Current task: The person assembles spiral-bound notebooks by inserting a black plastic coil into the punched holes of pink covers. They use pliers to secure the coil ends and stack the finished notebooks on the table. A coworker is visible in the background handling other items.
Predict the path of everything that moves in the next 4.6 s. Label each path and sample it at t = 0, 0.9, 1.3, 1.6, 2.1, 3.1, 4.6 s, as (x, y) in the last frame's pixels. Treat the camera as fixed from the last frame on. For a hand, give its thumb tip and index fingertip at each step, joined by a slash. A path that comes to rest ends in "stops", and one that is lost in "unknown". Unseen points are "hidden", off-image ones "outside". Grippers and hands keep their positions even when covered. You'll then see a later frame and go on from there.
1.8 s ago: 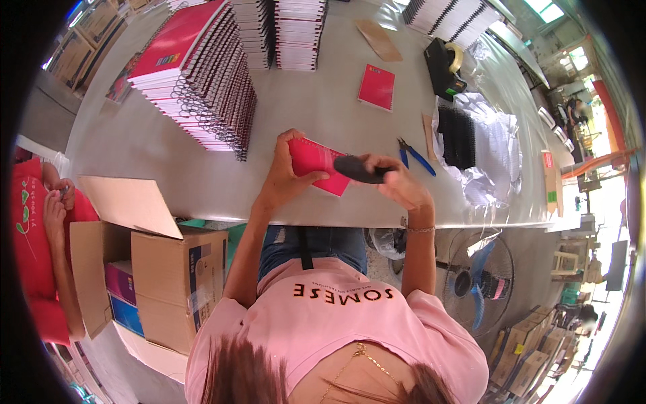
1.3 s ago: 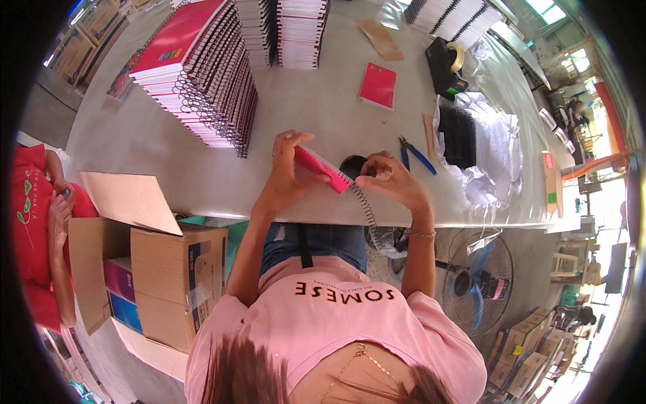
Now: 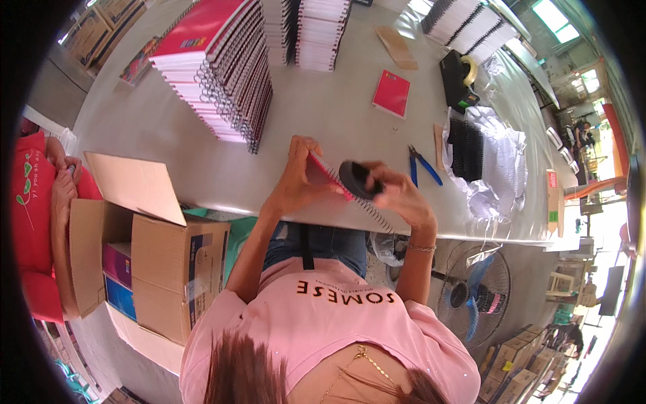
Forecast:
pink notebook: (325, 175) (325, 176) (342, 181) (343, 182) (346, 181) (347, 165) (357, 160)
black rubber pad: (358, 180) (349, 172) (357, 174) (353, 167) (349, 157) (381, 141) (381, 141)
blue-handled pliers: (419, 164) (419, 164) (419, 164) (419, 164) (419, 164) (437, 173) (341, 190)
black spiral coil: (361, 202) (350, 194) (358, 191) (356, 189) (353, 183) (353, 150) (354, 150)
left hand: (339, 192)/(320, 151) (341, 195)/(322, 141) (341, 185)/(331, 145) (329, 173)/(335, 146) (331, 168)/(336, 143) (327, 151)/(321, 155) (326, 169)/(333, 154)
right hand: (382, 203)/(371, 188) (360, 210)/(360, 190) (369, 183)/(369, 175) (360, 191)/(362, 181) (353, 176)/(357, 164) (449, 176)/(428, 161) (327, 203)/(352, 174)

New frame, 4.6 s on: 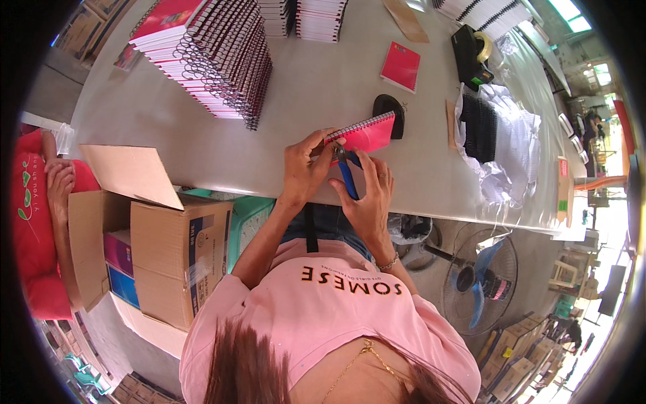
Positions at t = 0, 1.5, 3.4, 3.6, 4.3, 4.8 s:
pink notebook: (363, 135) (360, 140) outside (192, 3) outside outside
blue-handled pliers: (346, 168) (355, 173) (440, 147) (437, 146) (454, 156) (454, 156)
black spiral coil: (360, 124) (356, 126) outside (214, 0) outside outside
left hand: (330, 145)/(338, 129) (330, 150)/(333, 134) outside outside outside (324, 159)/(352, 130)
right hand: (331, 181)/(358, 150) (345, 182)/(345, 177) (414, 154)/(438, 140) (412, 153)/(435, 138) (413, 83)/(424, 78) (395, 79)/(422, 64)

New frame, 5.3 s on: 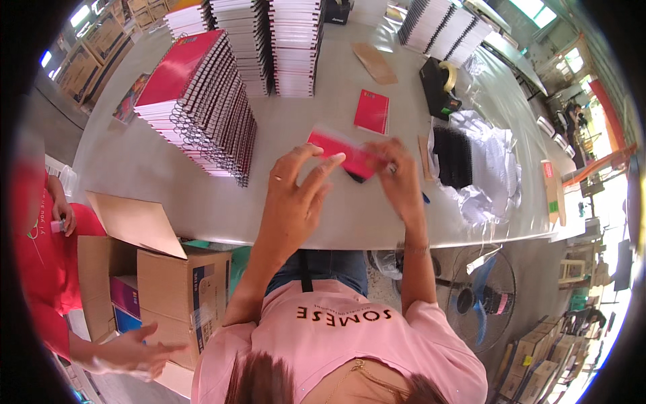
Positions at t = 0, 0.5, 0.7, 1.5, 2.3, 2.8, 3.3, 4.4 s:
pink notebook: (343, 154) (344, 197) (350, 196) (342, 203) (311, 200) (309, 200) (310, 200) (305, 201)
black spiral coil: hidden hidden hidden hidden (468, 156) (471, 160) (465, 153) (350, 198)
left hand: (326, 182)/(338, 156) (324, 199)/(339, 186) (345, 200)/(357, 186) (368, 213)/(345, 195) (336, 202)/(317, 194) (338, 205)/(315, 194) (340, 204)/(317, 194) (334, 204)/(319, 191)
right hand: (377, 162)/(367, 145) (434, 166)/(438, 156) (475, 183)/(482, 177) (463, 177)/(468, 170) (464, 175)/(467, 173) (468, 175)/(471, 175) (477, 169)/(474, 161) (356, 204)/(352, 194)

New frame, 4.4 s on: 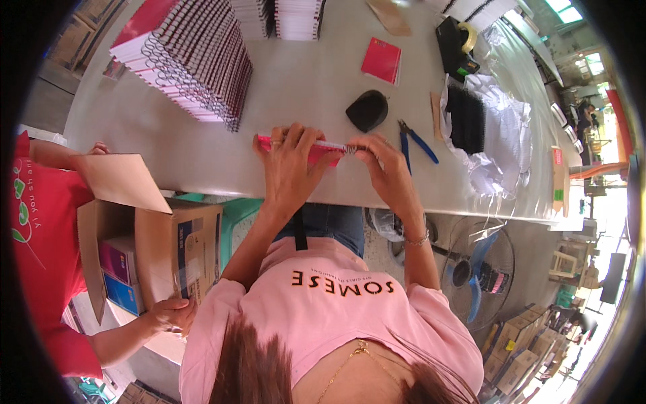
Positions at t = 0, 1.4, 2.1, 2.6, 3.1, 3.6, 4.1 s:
black rubber pad: (366, 111) (366, 110) (357, 143) (359, 130) (362, 141) (351, 130) (344, 128)
black spiral coil: (353, 149) (366, 163) (366, 173) (369, 179) (361, 174) (351, 172) (337, 163)
left hand: (334, 155)/(318, 140) (314, 150)/(288, 122) (319, 156)/(290, 125) (322, 160)/(286, 114) (322, 161)/(285, 110) (321, 166)/(288, 111) (322, 167)/(291, 113)
right hand: (359, 156)/(356, 145) (362, 133)/(372, 107) (362, 148)/(365, 148) (358, 161)/(367, 131) (373, 168)/(363, 152) (358, 153)/(357, 140) (346, 147)/(352, 136)

